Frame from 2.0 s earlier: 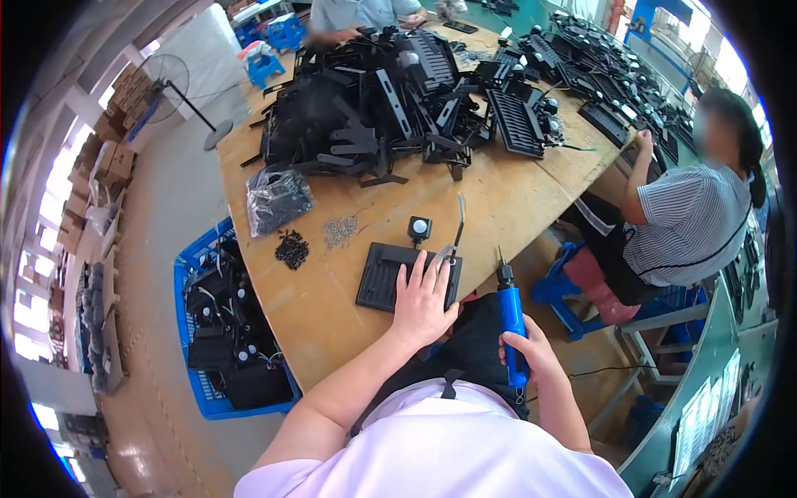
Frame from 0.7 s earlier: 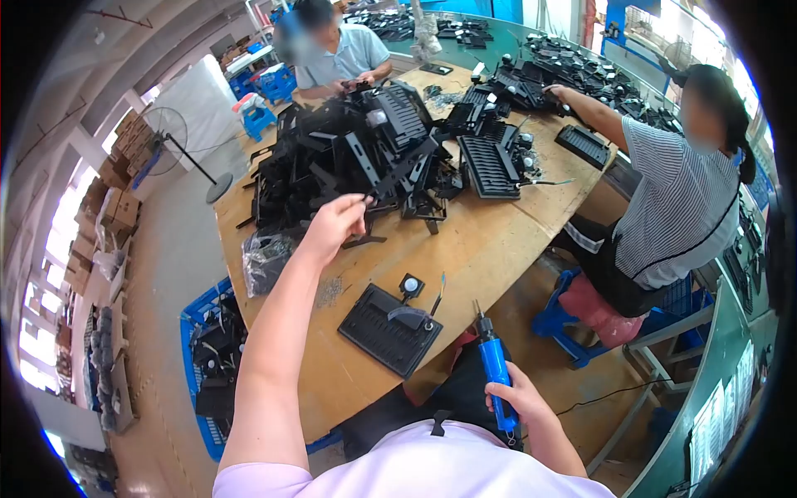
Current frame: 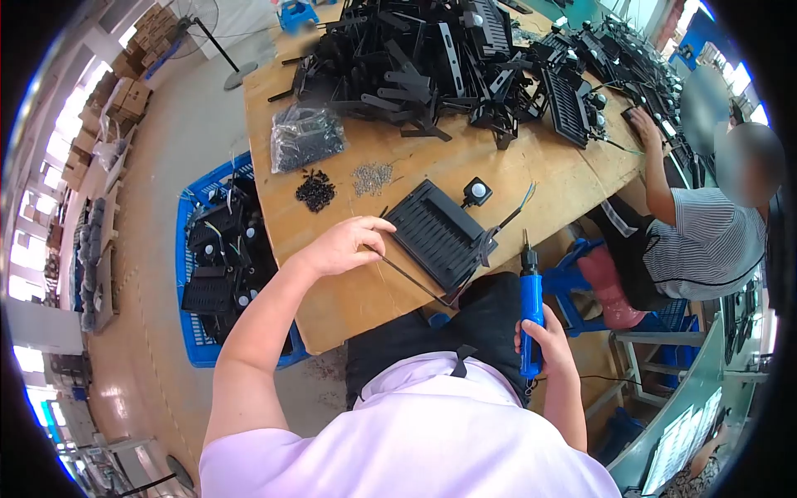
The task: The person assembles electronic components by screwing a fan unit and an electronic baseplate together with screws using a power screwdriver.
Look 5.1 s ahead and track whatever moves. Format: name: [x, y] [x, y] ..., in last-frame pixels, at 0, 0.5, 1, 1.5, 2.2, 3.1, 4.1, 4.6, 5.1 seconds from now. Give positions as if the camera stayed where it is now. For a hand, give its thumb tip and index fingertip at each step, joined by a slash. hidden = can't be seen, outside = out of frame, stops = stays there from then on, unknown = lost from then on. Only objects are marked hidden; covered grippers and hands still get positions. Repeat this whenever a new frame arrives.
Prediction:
blue power screwdriver: [530, 306] [529, 311] [528, 307] [528, 309] [529, 307] [531, 308] [527, 309] [534, 315] [542, 321]
black U-shaped metal bracket: [408, 276] [411, 263] [410, 260] [406, 258] [409, 256] [413, 240] [413, 240] hidden hidden
left hand: [377, 259]/[376, 257] [379, 240]/[381, 236] [383, 239]/[384, 234] [380, 238]/[382, 234] [445, 252]/[436, 213] [324, 183]/[326, 176] [316, 180]/[313, 180] unknown

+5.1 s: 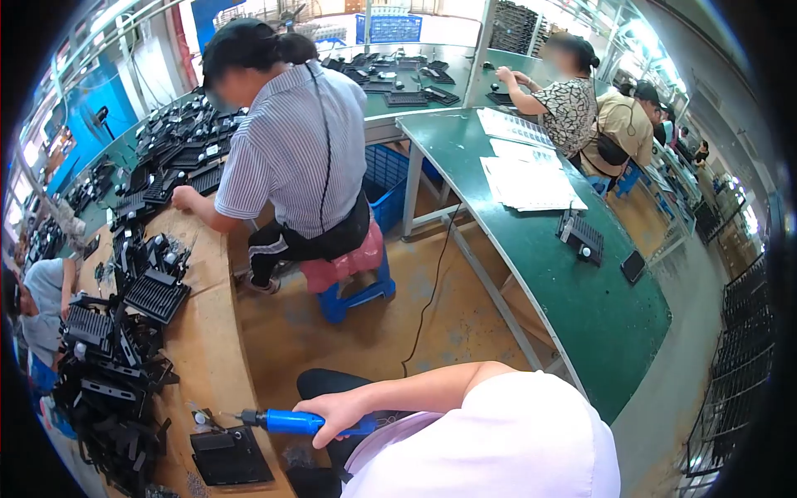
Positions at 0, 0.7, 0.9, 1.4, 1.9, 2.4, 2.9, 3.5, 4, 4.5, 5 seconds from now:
blue power screwdriver: [299, 423] [322, 461] [322, 462] [327, 464] [327, 463] [322, 464] [329, 453] [333, 437] [328, 438] [326, 440] [321, 442]
left hand: outside/[216, 496] [228, 479]/[226, 471] [230, 480]/[228, 471] [235, 481]/[237, 475] [237, 483]/[241, 475] [231, 482]/[237, 474] [229, 486]/[228, 476] [266, 466]/[253, 463] [260, 461]/[254, 461] [261, 463]/[254, 462] [199, 492]/[196, 490]
right hand: [323, 450]/[297, 427] [351, 477]/[316, 460] [352, 478]/[318, 461] [354, 479]/[329, 470] [354, 481]/[330, 471] [350, 483]/[326, 472] [354, 474]/[324, 453] [356, 454]/[334, 435] [346, 455]/[328, 437] stops

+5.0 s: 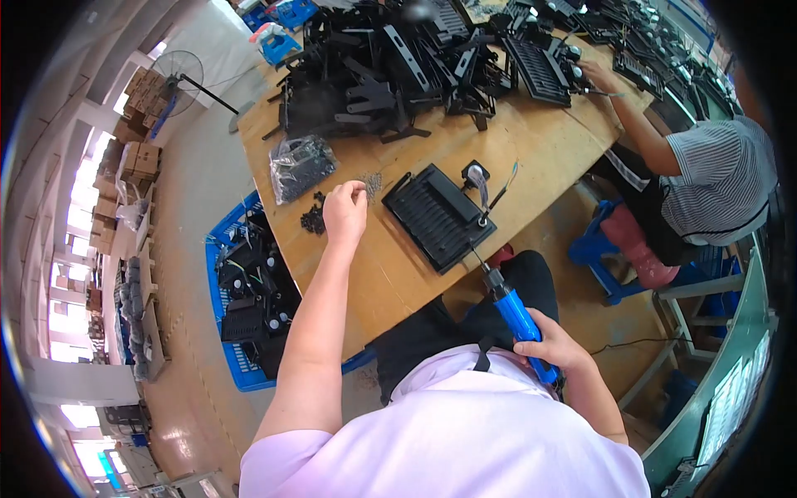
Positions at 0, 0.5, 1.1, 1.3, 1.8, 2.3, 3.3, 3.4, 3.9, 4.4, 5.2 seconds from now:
left hand: [364, 194]/[364, 189] [361, 189]/[360, 190] [390, 209]/[388, 206] [433, 230]/[432, 224] [462, 240]/[461, 235] [458, 240]/[458, 237] [456, 247]/[460, 244] [456, 247]/[460, 244] [466, 260]/[468, 242] stops

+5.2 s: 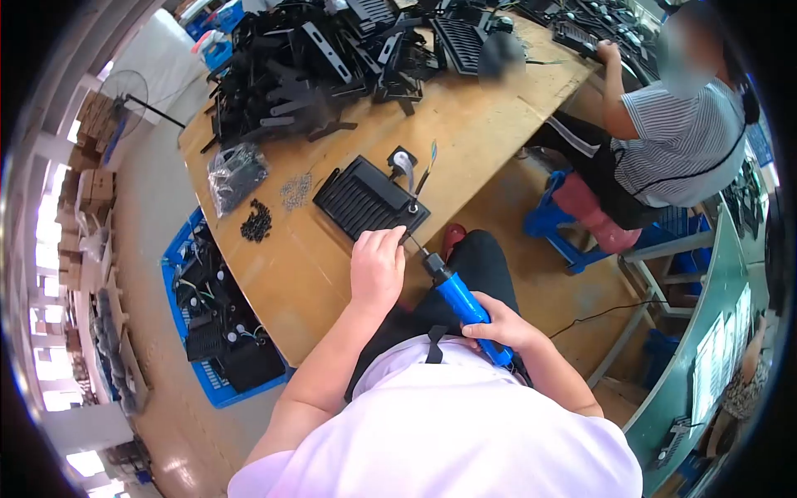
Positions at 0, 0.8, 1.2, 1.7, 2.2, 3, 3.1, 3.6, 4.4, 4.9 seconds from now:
blue power screwdriver: [463, 303] [464, 304] [465, 303] [465, 301] [464, 300] [465, 297] [464, 296] [465, 292] [468, 297] [520, 308]
black finned housing with sensor and cable: [372, 207] [372, 207] [372, 207] [372, 207] [373, 206] [374, 203] [374, 203] [373, 200] [374, 207] [413, 232]
black U-shaped metal bracket: [341, 229] [340, 228] [340, 228] [340, 228] [336, 225] [336, 221] [336, 221] [334, 221] [335, 191] [383, 229]
left hand: [398, 248]/[403, 232] [391, 250]/[395, 239] [392, 252]/[395, 239] [391, 250]/[395, 239] [385, 196]/[377, 173] unknown
right hand: [463, 332]/[457, 304] [462, 334]/[457, 302] [463, 332]/[458, 302] [462, 332]/[458, 300] [464, 331]/[458, 301] [465, 322]/[460, 304] [465, 321]/[459, 303] [467, 312]/[458, 303] [462, 333]/[466, 302] [506, 342]/[512, 305]

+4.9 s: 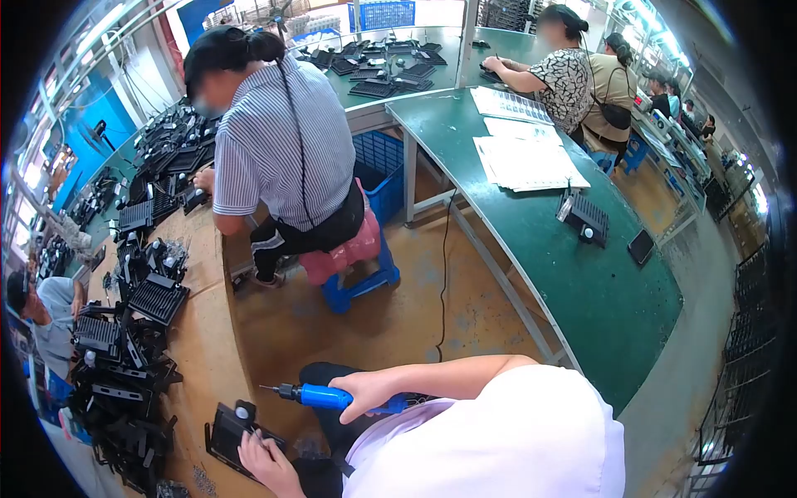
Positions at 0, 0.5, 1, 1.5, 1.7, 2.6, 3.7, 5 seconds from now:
blue power screwdriver: [330, 397] [321, 410] [318, 411] [310, 427] [304, 432] [312, 420] [315, 443] [329, 430]
black finned housing with sensor and cable: [244, 441] [244, 465] [241, 465] stops
black U-shaped metal bracket: [224, 461] [218, 462] [216, 445] [218, 440] stops
left hand: [265, 443]/[259, 440] [259, 492]/[251, 489] [225, 495]/[231, 492] [217, 489]/[227, 490] [221, 488]/[217, 483] outside [225, 481]/[224, 475] [252, 470]/[244, 467]
right hand: [346, 424]/[332, 398] [337, 434]/[324, 409] [334, 431]/[318, 409] [325, 445]/[311, 425] [317, 451]/[310, 428] [325, 441]/[314, 420] [337, 464]/[314, 441] [347, 449]/[330, 427]

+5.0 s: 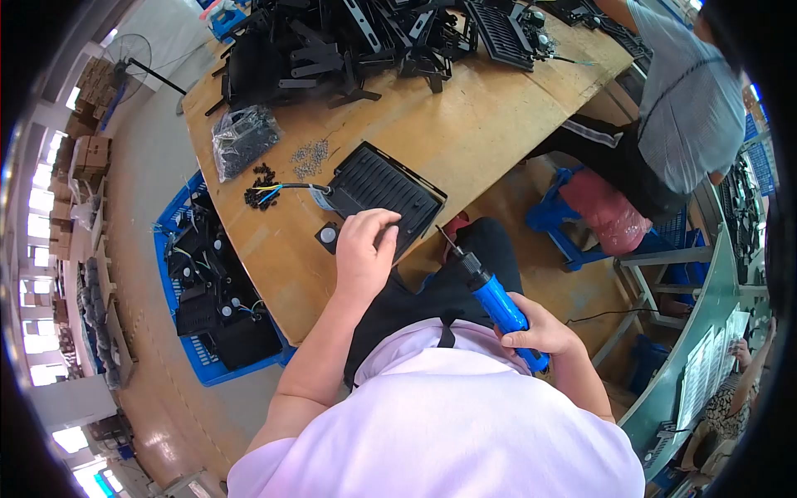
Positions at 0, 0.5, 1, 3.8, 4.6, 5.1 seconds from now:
blue power screwdriver: [501, 309] [490, 304] [489, 300] hidden hidden [482, 306]
left hand: [398, 230]/[398, 219] [414, 239]/[417, 231] [392, 224]/[394, 213] unknown

